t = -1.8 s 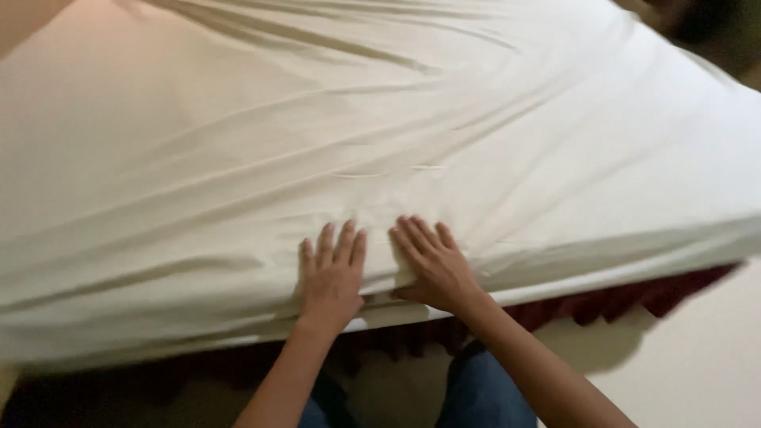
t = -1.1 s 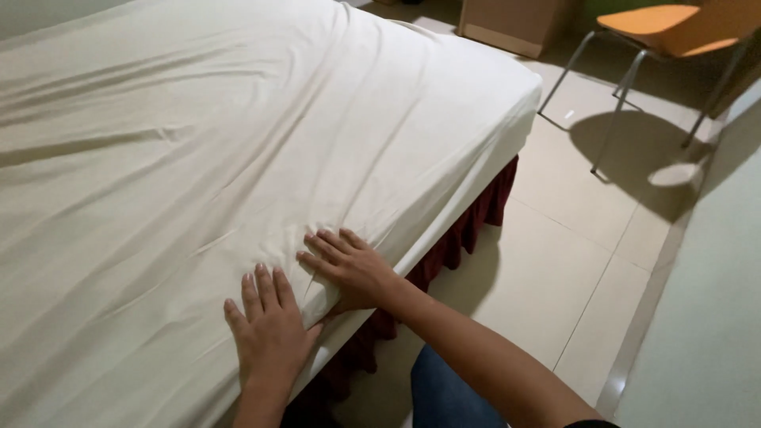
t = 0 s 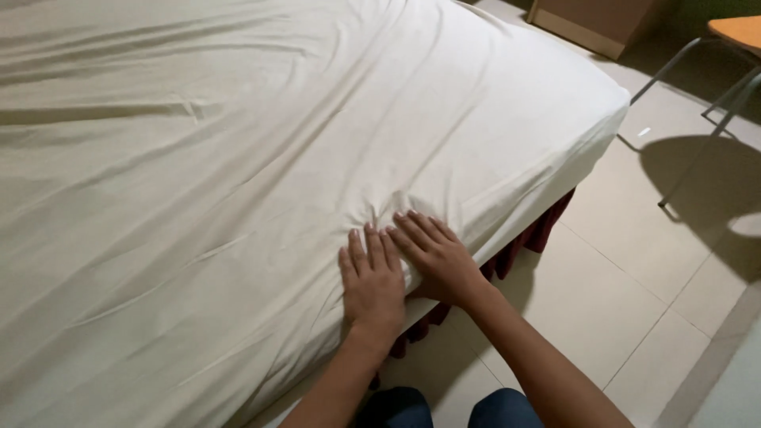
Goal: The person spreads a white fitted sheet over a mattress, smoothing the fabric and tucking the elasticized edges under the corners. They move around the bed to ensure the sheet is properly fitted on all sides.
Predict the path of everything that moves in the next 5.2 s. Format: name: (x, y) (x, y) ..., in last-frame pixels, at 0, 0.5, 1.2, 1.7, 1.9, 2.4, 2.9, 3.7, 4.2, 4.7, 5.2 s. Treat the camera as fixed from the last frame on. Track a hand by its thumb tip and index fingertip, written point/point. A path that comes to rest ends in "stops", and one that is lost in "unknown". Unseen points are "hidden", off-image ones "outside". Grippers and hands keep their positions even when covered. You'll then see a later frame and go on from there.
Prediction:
white fitted sheet: (256, 160) (179, 241) (139, 313) (122, 323) (136, 319) (155, 307) (129, 319) (73, 344) outside outside outside
left hand: (388, 285)/(379, 234) (407, 271)/(395, 239) (324, 387)/(321, 355) outside outside outside outside outside outside outside outside
right hand: (403, 300)/(387, 229) (431, 282)/(408, 239) (370, 358)/(362, 351) (351, 375)/(342, 369) (346, 358)/(338, 349) (366, 377)/(357, 367) (376, 367)/(361, 356) (373, 370)/(368, 354) (310, 426)/(299, 405) outside outside

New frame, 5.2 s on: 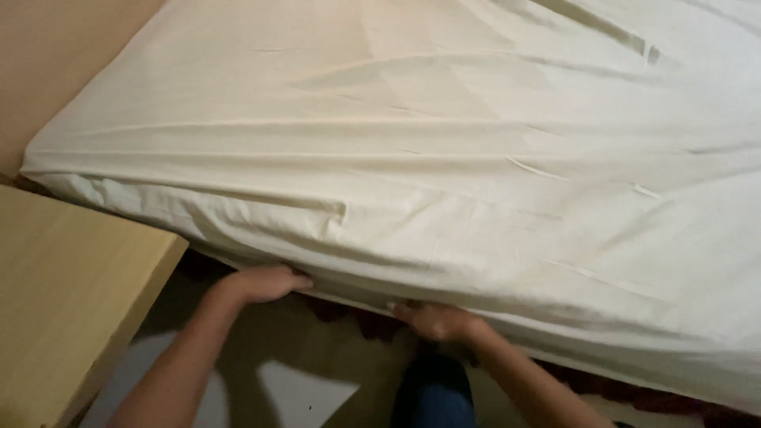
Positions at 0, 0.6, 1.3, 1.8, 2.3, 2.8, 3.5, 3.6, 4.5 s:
white fitted sheet: (446, 149) (503, 138) (460, 167) stops
left hand: (308, 280)/(308, 273) (341, 251)/(333, 254) (476, 164)/(409, 147) outside outside unknown
right hand: (392, 308)/(399, 292) (457, 307)/(444, 286) outside/(720, 178) outside outside unknown

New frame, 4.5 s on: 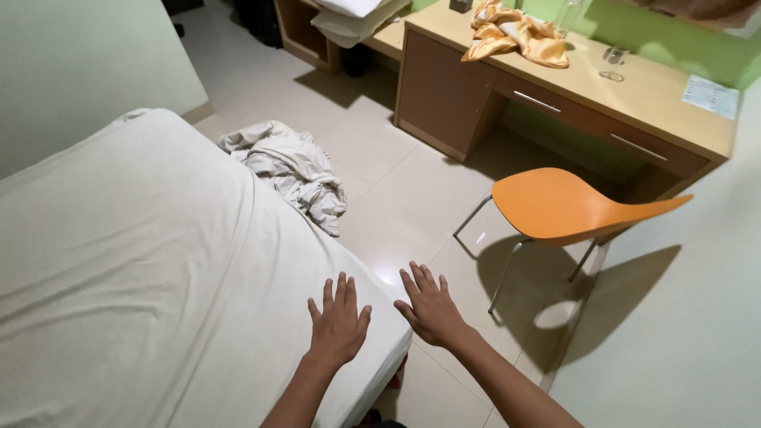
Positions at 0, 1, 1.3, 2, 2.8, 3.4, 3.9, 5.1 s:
left hand: (368, 311)/(348, 282) (409, 182)/(384, 175) (388, 154)/(365, 149) (353, 127)/(330, 125) (311, 111)/(289, 114) (293, 81)/(272, 80) (286, 55)/(265, 55) (207, 67)/(183, 69)
right hand: (397, 302)/(405, 272) (424, 171)/(416, 155) (402, 142)/(393, 127) (362, 114)/(353, 105) (310, 99)/(298, 92) (298, 65)/(289, 57) (293, 36)/(284, 30) (215, 59)/(204, 55)

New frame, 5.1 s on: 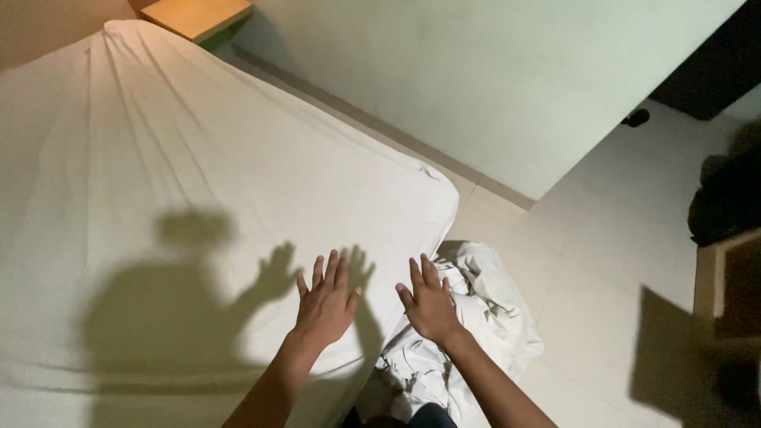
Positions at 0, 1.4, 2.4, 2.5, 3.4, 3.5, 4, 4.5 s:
white fitted sheet: (190, 238) (190, 238) (190, 238) (190, 238) (298, 236) (300, 236) (300, 228) (294, 224)
left hand: (358, 289)/(342, 256) (393, 207)/(377, 188) (379, 238)/(379, 224) (380, 240)/(381, 226) (388, 252)/(388, 244) (389, 253)/(387, 243) (379, 245)/(379, 231) (374, 235)/(371, 227)
right hand: (399, 287)/(414, 260) (406, 212)/(418, 198) (386, 241)/(401, 234) (388, 241)/(402, 235) (389, 253)/(397, 250) (388, 252)/(395, 249) (381, 247)/(389, 242) (377, 236)/(380, 234)

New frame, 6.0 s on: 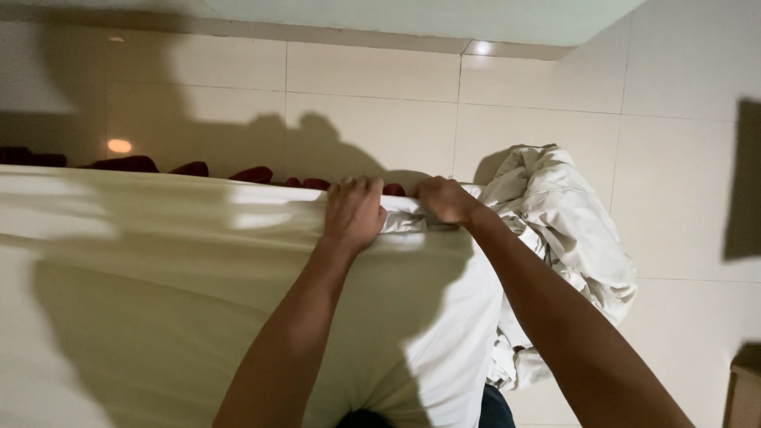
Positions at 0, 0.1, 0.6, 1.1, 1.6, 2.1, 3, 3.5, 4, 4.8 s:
white fitted sheet: (220, 297) (219, 301) (222, 302) (225, 298) (230, 300) (227, 303) (232, 308) (239, 300) (237, 312) (287, 335)
left hand: (377, 208)/(373, 190) (376, 213)/(375, 194) (392, 221)/(388, 189) (390, 218)/(388, 206) (397, 223)/(393, 212) (395, 226)/(394, 210) (408, 218)/(398, 198) (403, 212)/(395, 191) (431, 226)/(413, 213) (477, 258)/(454, 237)
right hand: (417, 194)/(414, 204) (417, 213)/(408, 204) (417, 208)/(429, 187) (408, 179)/(415, 190) (427, 205)/(423, 202) (421, 204)/(432, 197) (403, 207)/(404, 204) (407, 206)/(408, 201) (439, 182)/(427, 194) (472, 272)/(479, 234)

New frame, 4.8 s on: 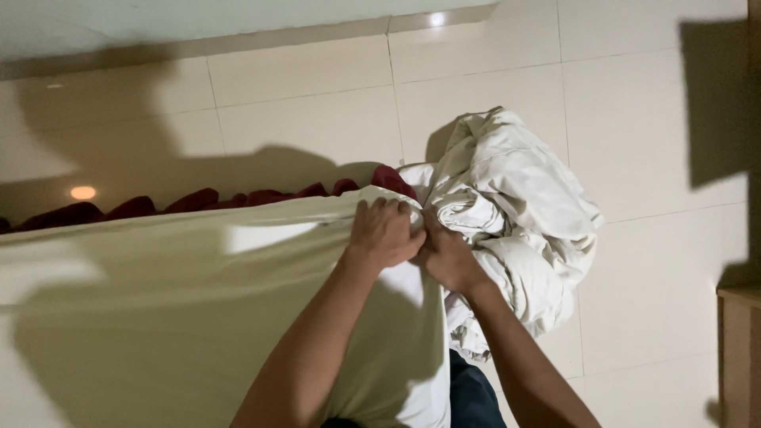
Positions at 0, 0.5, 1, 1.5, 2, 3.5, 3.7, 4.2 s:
white fitted sheet: (214, 321) (228, 327) (229, 323) (219, 322) (186, 306) (136, 295) (132, 296) (56, 307)
left hand: (422, 233)/(402, 213) (440, 216)/(409, 215) (440, 208)/(410, 215) (424, 229)/(408, 205) (409, 255)/(382, 178) (283, 248)/(239, 172) (281, 242)/(236, 168) (257, 230)/(204, 166)
right hand: (414, 248)/(426, 209) (452, 238)/(441, 260) (443, 239)/(417, 240) (440, 226)/(436, 226) (400, 235)/(418, 178) (299, 246)/(300, 168) (294, 224)/(322, 167) (270, 200)/(295, 134)

